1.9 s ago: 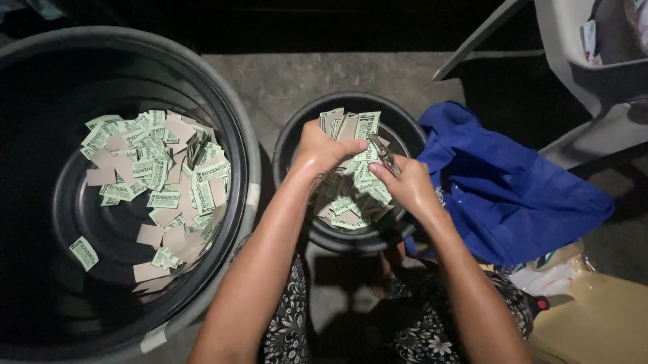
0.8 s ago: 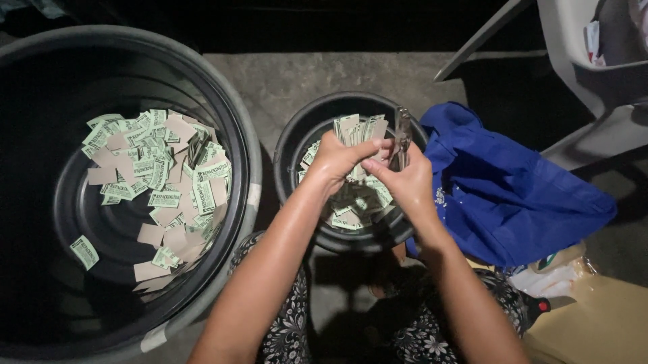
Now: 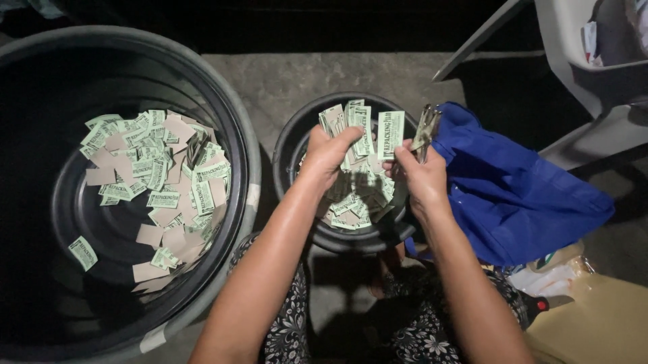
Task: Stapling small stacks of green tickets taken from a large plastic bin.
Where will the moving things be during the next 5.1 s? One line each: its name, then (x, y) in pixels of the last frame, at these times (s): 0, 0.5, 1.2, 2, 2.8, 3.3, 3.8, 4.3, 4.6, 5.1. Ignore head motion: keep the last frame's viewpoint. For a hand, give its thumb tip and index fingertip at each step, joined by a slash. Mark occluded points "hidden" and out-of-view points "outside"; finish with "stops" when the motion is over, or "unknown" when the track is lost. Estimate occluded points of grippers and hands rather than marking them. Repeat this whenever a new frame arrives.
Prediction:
metal plier stapler: (424, 132) (409, 139) (401, 149) (340, 190) (434, 143) (411, 139) (410, 137) (381, 158) (406, 147) (327, 190)
stack of green tickets: (346, 127) (354, 138) (327, 115) (312, 100) (359, 133) (365, 142) (342, 121) (339, 121) (339, 121) (300, 98)
left hand: (351, 134)/(341, 128) (378, 151)/(368, 147) (357, 120)/(330, 123) (334, 106)/(323, 108) (382, 145)/(374, 135) (382, 164)/(377, 149) (363, 130)/(355, 126) (353, 129)/(347, 126) (358, 129)/(346, 128) (325, 97)/(322, 98)
right hand: (398, 148)/(400, 146) (381, 159)/(390, 160) (387, 168)/(390, 162) (338, 211)/(344, 196) (390, 157)/(402, 149) (386, 167)/(395, 149) (382, 152)/(387, 153) (364, 173)/(380, 183) (384, 163)/(393, 166) (329, 200)/(329, 175)

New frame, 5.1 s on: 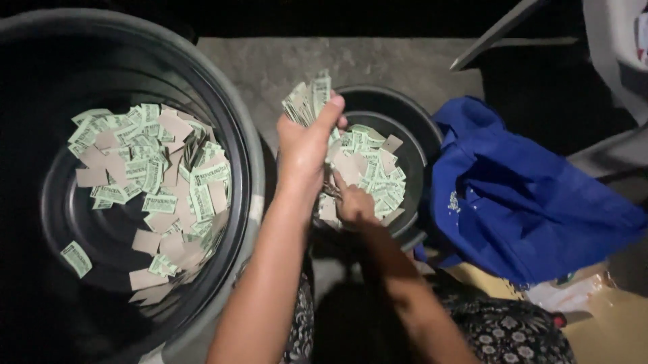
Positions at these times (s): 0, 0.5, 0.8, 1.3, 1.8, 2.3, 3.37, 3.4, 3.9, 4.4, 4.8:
metal plier stapler: (333, 189) (351, 188) (370, 187) (330, 192) (359, 168) (416, 159) (399, 175) (399, 174) (418, 157) (409, 153) (399, 170)
stack of green tickets: (308, 102) (308, 98) (310, 100) (313, 96) (309, 104) (352, 127) (368, 144) (369, 143) (365, 153) (366, 142) (369, 143)
left hand: (337, 101)/(333, 101) (339, 98)/(333, 92) (341, 99)/(335, 94) (351, 94)/(342, 84) (325, 90)/(330, 92) (356, 145)/(358, 133) (382, 166)/(360, 147) (380, 166)/(358, 146) (399, 135)/(379, 151) (390, 151)/(373, 142) (385, 160)/(366, 145)
right hand: (335, 200)/(336, 173) (355, 199)/(358, 177) (371, 197)/(380, 181) (335, 195)/(330, 179) (354, 174)/(355, 155) (403, 174)/(401, 165) (379, 186)/(393, 197) (380, 185)/(395, 198) (387, 171)/(401, 169) (391, 176)/(391, 169) (376, 183)/(390, 193)

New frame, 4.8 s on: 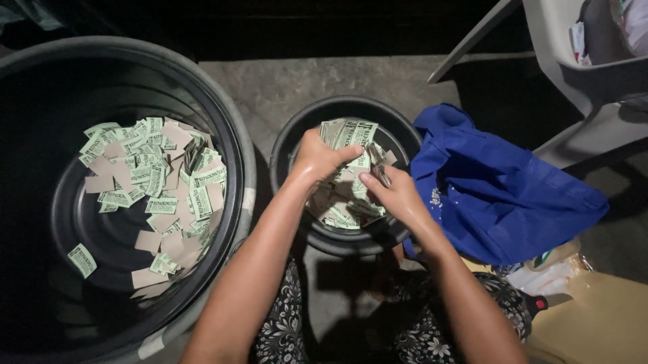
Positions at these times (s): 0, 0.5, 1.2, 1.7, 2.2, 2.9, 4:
metal plier stapler: (379, 165) (398, 149) (384, 158) (383, 168) (407, 143) (377, 163) (393, 153)
stack of green tickets: (348, 139) (338, 142) (343, 131) (347, 134) (364, 156) (333, 133) (334, 138)
left hand: (363, 152)/(347, 142) (362, 133)/(351, 137) (355, 144)/(339, 136) (360, 144)/(339, 139) (382, 180)/(373, 165) (350, 140)/(334, 129) (356, 147)/(341, 142)
right hand: (359, 177)/(372, 187) (372, 159)/(382, 164) (364, 168)/(373, 178) (357, 174)/(370, 185) (375, 157)/(389, 148) (361, 174)/(371, 177) (370, 168)/(379, 169)

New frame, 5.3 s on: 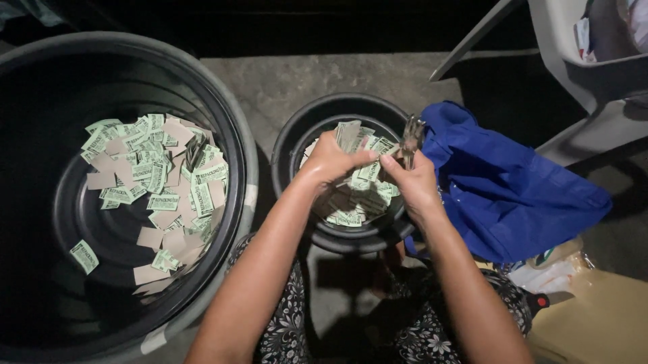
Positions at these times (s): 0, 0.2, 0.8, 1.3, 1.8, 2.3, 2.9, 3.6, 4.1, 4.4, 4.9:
metal plier stapler: (411, 141) (409, 142) (380, 164) (402, 150) (414, 140) (379, 165) (402, 148) (384, 152) (379, 162) (412, 139) (397, 151)
stack of green tickets: (352, 139) (355, 142) (340, 128) (334, 125) (348, 134) (338, 127) (334, 131) (341, 127) (346, 129) (341, 134) (340, 126)
left hand: (376, 158)/(363, 146) (377, 157)/(367, 146) (359, 143)/(340, 126) (350, 136)/(329, 128) (373, 153)/(361, 145) (358, 135)/(345, 123) (360, 123)/(349, 134) (363, 139)/(340, 132) (368, 144)/(345, 135) (368, 151)/(349, 143) (365, 139)/(348, 131)
right hand: (383, 156)/(390, 155) (381, 155)/(389, 154) (353, 174)/(363, 181) (384, 165)/(393, 167) (386, 158)/(393, 143) (356, 172)/(367, 178) (375, 160)/(386, 158) (375, 169)/(369, 159) (356, 167)/(372, 177) (387, 152)/(396, 145) (366, 169)/(377, 157)

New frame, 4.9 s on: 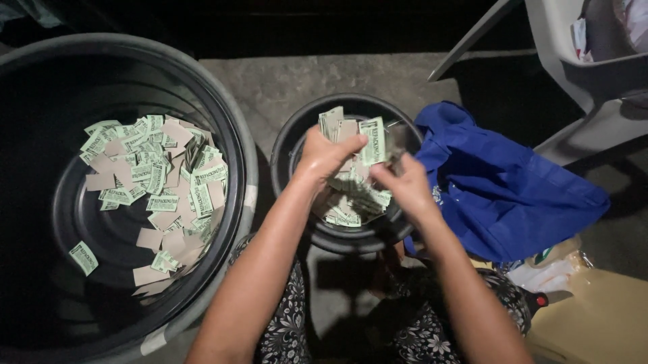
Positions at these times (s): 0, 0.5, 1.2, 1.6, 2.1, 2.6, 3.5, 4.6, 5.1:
metal plier stapler: (396, 152) (376, 163) (382, 146) (393, 142) (413, 137) (418, 137) (384, 160) (417, 135) (377, 163)
stack of green tickets: (339, 127) (340, 126) (348, 132) (357, 137) (355, 133) (345, 127) (343, 126) (362, 145) (339, 127)
left hand: (365, 140)/(347, 132) (358, 131)/(350, 124) (373, 132)/(364, 136) (373, 147)/(370, 143) (356, 142)/(345, 140) (369, 135)/(356, 130) (355, 134)/(345, 131) (389, 149)/(377, 148) (362, 132)/(347, 130)
right hand: (366, 170)/(377, 158) (360, 176)/(374, 185) (355, 165)/(373, 153) (359, 167)/(380, 143) (377, 157)/(386, 142) (388, 152)/(394, 147) (361, 172)/(370, 173) (388, 147)/(396, 147) (354, 172)/(367, 180)

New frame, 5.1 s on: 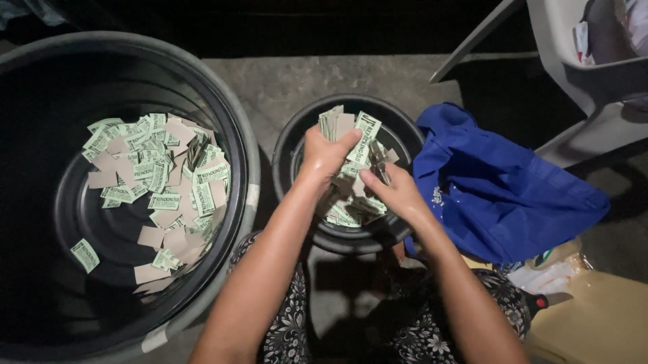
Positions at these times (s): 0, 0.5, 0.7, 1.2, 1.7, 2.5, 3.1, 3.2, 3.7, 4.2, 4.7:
metal plier stapler: (379, 163) (403, 149) (387, 151) (399, 144) (423, 140) (425, 138) (396, 153) (394, 160) (427, 133) (381, 162) (392, 154)
stack of green tickets: (341, 126) (335, 131) (348, 134) (358, 136) (344, 126) (347, 129) (321, 112) (344, 128) (364, 154) (344, 128) (342, 128)
left hand: (364, 131)/(350, 129) (356, 119)/(338, 133) (373, 131)/(360, 139) (376, 149)/(366, 145) (368, 132)/(353, 134) (379, 140)/(358, 132) (349, 114)/(337, 118) (371, 135)/(356, 134) (389, 168)/(371, 161) (364, 136)/(349, 132) (362, 133)/(353, 139)
right hand: (356, 171)/(368, 179) (379, 163)/(385, 164) (357, 167)/(375, 151) (362, 165)/(383, 146) (388, 153)/(392, 150) (385, 154)/(396, 145) (379, 186)/(384, 167) (376, 190)/(379, 173) (390, 155)/(400, 139) (356, 171)/(372, 180) (373, 165)/(387, 172)

